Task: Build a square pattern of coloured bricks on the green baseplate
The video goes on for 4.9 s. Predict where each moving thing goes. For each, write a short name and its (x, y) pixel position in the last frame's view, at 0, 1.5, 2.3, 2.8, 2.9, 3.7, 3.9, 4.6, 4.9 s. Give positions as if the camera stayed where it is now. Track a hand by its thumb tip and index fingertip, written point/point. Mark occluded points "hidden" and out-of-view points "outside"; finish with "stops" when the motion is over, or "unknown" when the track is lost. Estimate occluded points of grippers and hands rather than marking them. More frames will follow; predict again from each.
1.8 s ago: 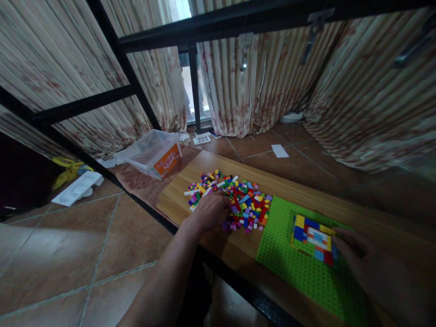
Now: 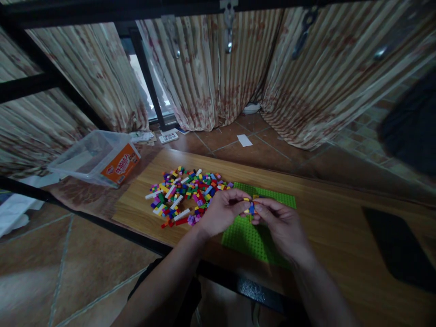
small yellow brick: (247, 200) (217, 196) (249, 201) (259, 206) (259, 209) (261, 206) (261, 206) hidden hidden
left hand: (258, 205)/(253, 205) (220, 199)/(224, 193) (249, 206)/(250, 203) (259, 212)/(260, 209) (260, 214)/(261, 211) (258, 214)/(263, 202) (259, 214)/(260, 194) (258, 213)/(261, 193) (236, 193)/(241, 183)
right hand: (255, 205)/(252, 203) (221, 212)/(219, 210) (275, 198)/(272, 197) (294, 198)/(290, 197) (294, 198)/(291, 197) (271, 205)/(262, 200) (269, 208)/(259, 204) (275, 205)/(265, 199) (290, 201)/(282, 196)

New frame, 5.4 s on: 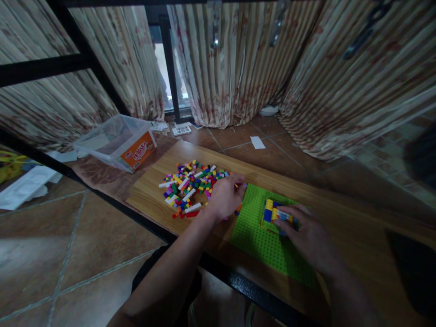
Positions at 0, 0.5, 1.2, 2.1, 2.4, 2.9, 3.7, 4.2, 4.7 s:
green baseplate with brick pattern: (275, 231) (285, 228) (290, 229) (281, 223) (277, 224) stops
left hand: (243, 187)/(247, 184) (243, 187)/(247, 184) (252, 195)/(253, 197) (246, 192)/(247, 196) (235, 181)/(239, 179) (184, 175)/(190, 172) (192, 195)/(190, 192) (192, 195)/(192, 189) (195, 182)/(198, 183)
right hand: (276, 218)/(275, 211) (298, 216)/(302, 213) (298, 218)/(299, 215) (312, 215)/(307, 209) (295, 219)/(294, 207) (287, 228)/(286, 215) (279, 225)/(281, 212) (291, 216)/(287, 209) (303, 211)/(300, 208)

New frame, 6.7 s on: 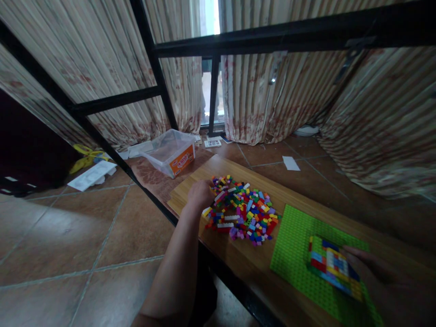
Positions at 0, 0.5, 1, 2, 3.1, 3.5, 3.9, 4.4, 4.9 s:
small red brick: hidden hidden hidden (314, 245) (326, 255) (327, 255) (327, 251) stops
left hand: (209, 194)/(214, 187) (246, 212)/(245, 207) unknown

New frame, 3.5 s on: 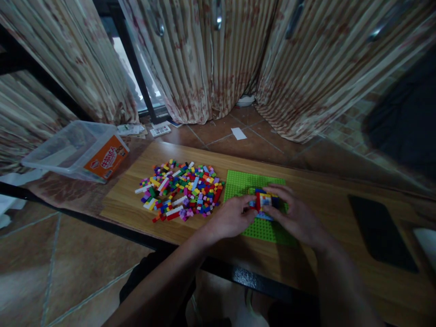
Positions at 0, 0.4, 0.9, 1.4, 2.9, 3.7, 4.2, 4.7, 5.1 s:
long red brick: (218, 195) (218, 195) (218, 195) (218, 195) hidden (214, 202) (209, 204) (268, 177) (274, 200)
left hand: (257, 213)/(264, 205) (254, 213)/(265, 205) (254, 216)/(261, 203) (256, 216)/(259, 205) (194, 163)/(196, 160) (193, 165)/(196, 162) (195, 166)/(197, 161) (203, 171)/(208, 169) (210, 175)/(214, 172)
right hand: (264, 205)/(261, 191) (258, 207)/(256, 193) (257, 204)/(255, 195) (258, 205)/(255, 195) (223, 206)/(215, 199) (218, 203)/(214, 199) (218, 204)/(216, 204) (270, 185)/(270, 177) (277, 205)/(274, 199)

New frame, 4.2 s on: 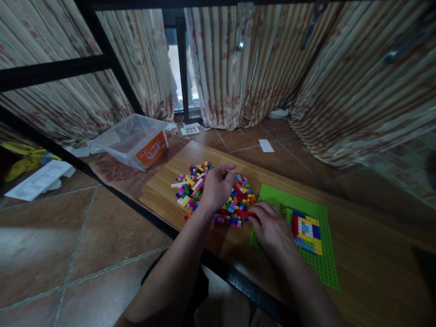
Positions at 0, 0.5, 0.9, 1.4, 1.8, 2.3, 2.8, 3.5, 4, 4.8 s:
green baseplate with brick pattern: (294, 233) (294, 233) (294, 233) (294, 233) (294, 233) (294, 233) (294, 233) (294, 233) (293, 228) (310, 233)
long red brick: (245, 213) (319, 202) (316, 228) (315, 230) (315, 230) (316, 230) (314, 230) (313, 230) hidden hidden
left hand: (237, 172)/(238, 168) (242, 179)/(246, 178) (249, 184)/(253, 182) (249, 185)/(253, 183) (249, 185)/(253, 183) (248, 186)/(252, 183) (248, 186)/(252, 185) (250, 187)/(252, 183) (248, 188)/(252, 186) (252, 191)/(255, 190)
right hand: (250, 215)/(246, 214) (318, 210)/(316, 201) (318, 233)/(313, 225) (313, 238)/(311, 226) (314, 241)/(311, 224) (313, 241)/(310, 225) (313, 240)/(308, 224) (318, 219)/(318, 216) (302, 221)/(322, 205) (324, 229)/(325, 211)

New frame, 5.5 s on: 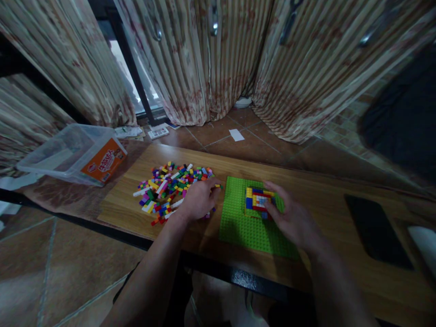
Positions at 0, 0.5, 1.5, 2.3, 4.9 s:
left hand: (218, 189)/(223, 186) (216, 188)/(222, 185) (216, 189)/(222, 185) (207, 203)/(213, 202) (177, 184)/(178, 179)
right hand: (267, 201)/(263, 184) (277, 194)/(273, 187) (268, 198)/(265, 192) (268, 199)/(266, 193) unknown

